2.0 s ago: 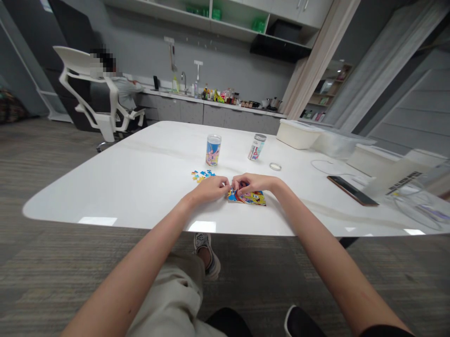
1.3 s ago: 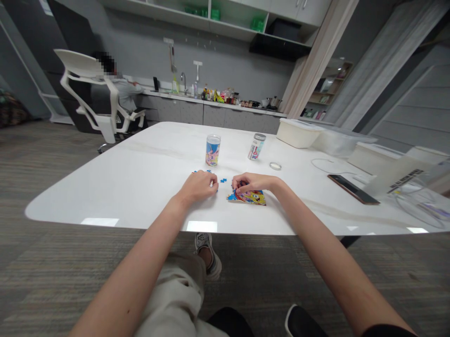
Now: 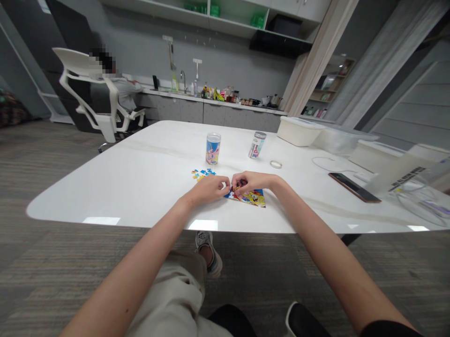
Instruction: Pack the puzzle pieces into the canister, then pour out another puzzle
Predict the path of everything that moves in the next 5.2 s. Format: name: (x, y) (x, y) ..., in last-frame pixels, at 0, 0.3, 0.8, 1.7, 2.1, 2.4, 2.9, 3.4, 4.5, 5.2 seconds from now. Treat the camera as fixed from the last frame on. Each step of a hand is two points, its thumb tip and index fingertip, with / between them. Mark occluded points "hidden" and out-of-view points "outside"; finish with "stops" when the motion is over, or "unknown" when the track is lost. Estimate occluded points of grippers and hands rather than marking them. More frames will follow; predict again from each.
left hand: (228, 189)/(229, 192) (228, 187)/(228, 191) (230, 183)/(229, 187) (214, 169)/(214, 171) (195, 173)/(192, 175) (196, 174)/(191, 172) (185, 173)/(182, 171) (194, 174)/(193, 172) (214, 183)/(208, 186) (211, 180)/(206, 182)
right hand: (236, 196)/(236, 192) (236, 197)/(237, 192) (237, 198)/(237, 194) (226, 180)/(222, 179) (228, 181)/(224, 179) (225, 184)/(221, 183) (225, 173)/(226, 173) (229, 177)/(223, 178) (226, 186)/(226, 188) (227, 188)/(228, 189)

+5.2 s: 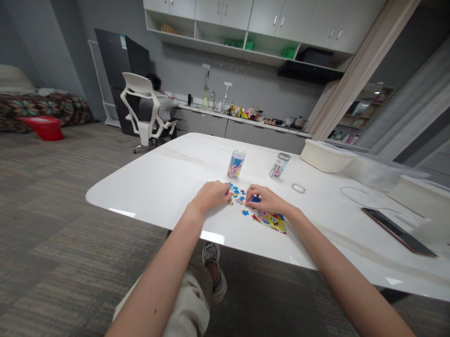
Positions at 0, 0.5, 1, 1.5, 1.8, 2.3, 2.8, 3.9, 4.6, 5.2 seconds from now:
left hand: (231, 193)/(226, 195) (240, 201)/(237, 201) (208, 184)/(210, 186) (214, 181)/(214, 181) (218, 186)/(219, 187) (222, 189)/(225, 190) (234, 196)/(236, 197) (229, 192)/(234, 192) (211, 185)/(216, 185) (216, 187)/(221, 187)
right hand: (246, 204)/(247, 205) (244, 201)/(242, 201) (245, 199)/(243, 198) (245, 194)/(240, 192) (245, 195)/(239, 194) (243, 197)/(239, 194) (244, 199)/(241, 198) (244, 199)/(241, 199) (245, 199)/(241, 198) (244, 195)/(245, 194)

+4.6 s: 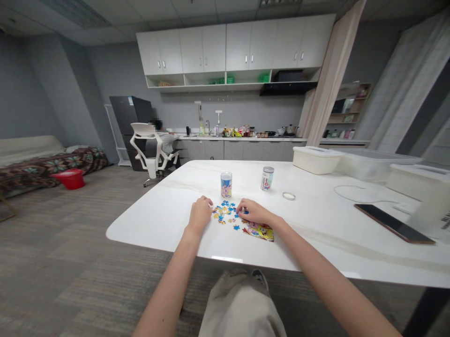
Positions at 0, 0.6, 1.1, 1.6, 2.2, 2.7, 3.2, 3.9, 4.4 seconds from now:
left hand: (208, 207)/(213, 206) (212, 208)/(217, 207) (216, 207)/(219, 208) (217, 208)/(219, 208) stops
right hand: (239, 214)/(237, 214) (237, 211)/(238, 210) (238, 207)/(235, 205) (236, 208)/(234, 206) (238, 212)/(234, 210) (236, 211)/(236, 207) (242, 211)/(240, 210) (252, 222)/(256, 214) (259, 223)/(261, 215)

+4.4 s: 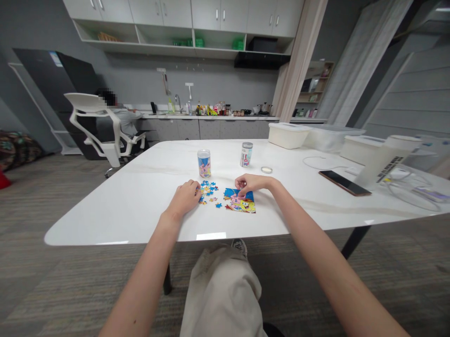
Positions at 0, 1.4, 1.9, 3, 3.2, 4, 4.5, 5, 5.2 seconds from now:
left hand: (198, 190)/(200, 190) (230, 210)/(236, 204) (230, 211)/(237, 207) (230, 213)/(235, 205) (230, 213)/(236, 207) (249, 217)/(256, 210) (254, 219)/(261, 211) stops
right hand: (239, 199)/(241, 191) (253, 203)/(251, 192) (250, 206)/(249, 194) (259, 217)/(249, 208) (258, 216)/(248, 205) (263, 214)/(255, 205) (263, 214)/(255, 210) (266, 214)/(256, 210) (265, 215)/(256, 214)

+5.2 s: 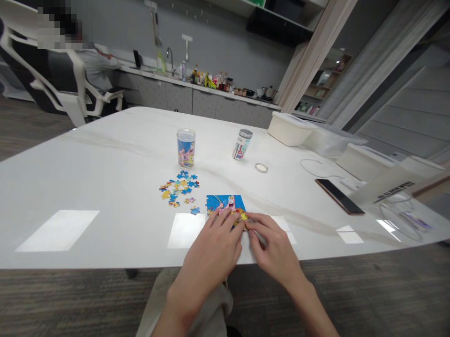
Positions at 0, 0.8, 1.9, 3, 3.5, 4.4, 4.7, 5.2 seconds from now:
yellow puzzle corner piece: hidden hidden (247, 222) (250, 211) (250, 219) (255, 219) (252, 222) (251, 218)
yellow and pink puzzle piece: hidden hidden hidden hidden hidden (230, 223) (188, 210) (188, 205)
left hand: (240, 236)/(249, 223) (227, 226)/(225, 221) (231, 233)/(234, 223) (224, 225)/(230, 222) (216, 221)/(229, 218) (232, 219)/(237, 218) (184, 210)/(188, 210) (211, 224)/(220, 224)
right hand: (252, 232)/(242, 228) (249, 233)/(239, 221) (256, 224)/(249, 218) (256, 221)/(252, 208) (255, 221)/(248, 214) (255, 219)/(256, 216) (254, 221)/(251, 218) (255, 220)/(249, 217)

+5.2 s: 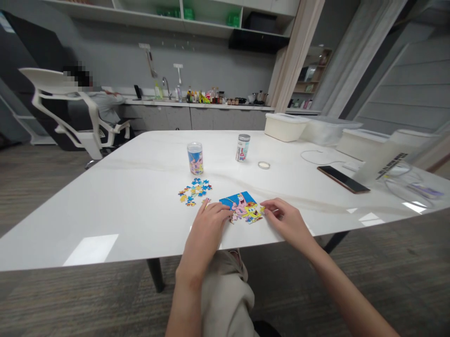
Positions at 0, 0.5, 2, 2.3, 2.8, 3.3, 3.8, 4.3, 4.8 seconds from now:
partly assembled SpongeBob jigsaw puzzle: (241, 207) (241, 207) (240, 207) (238, 205) (236, 204) (233, 202) (232, 197) stops
yellow puzzle corner piece: (262, 208) (256, 204) (223, 189) hidden hidden hidden hidden hidden hidden
pink puzzle piece: hidden hidden hidden (224, 223) (207, 213) hidden hidden hidden hidden
left hand: (227, 216)/(235, 216) (194, 206)/(201, 204) (225, 218)/(231, 221) (221, 224)/(225, 221) (205, 213)/(207, 215) (213, 199)/(214, 198) (213, 195)/(217, 196) (210, 192)/(212, 193) (212, 191)/(215, 189)
right hand: (265, 208)/(260, 207) (258, 206)/(254, 204) (233, 209)/(225, 197) (230, 207)/(223, 195) (226, 212)/(220, 194) (223, 209)/(216, 192) (224, 193)/(216, 188) (221, 197)/(218, 192) (222, 191)/(218, 190)

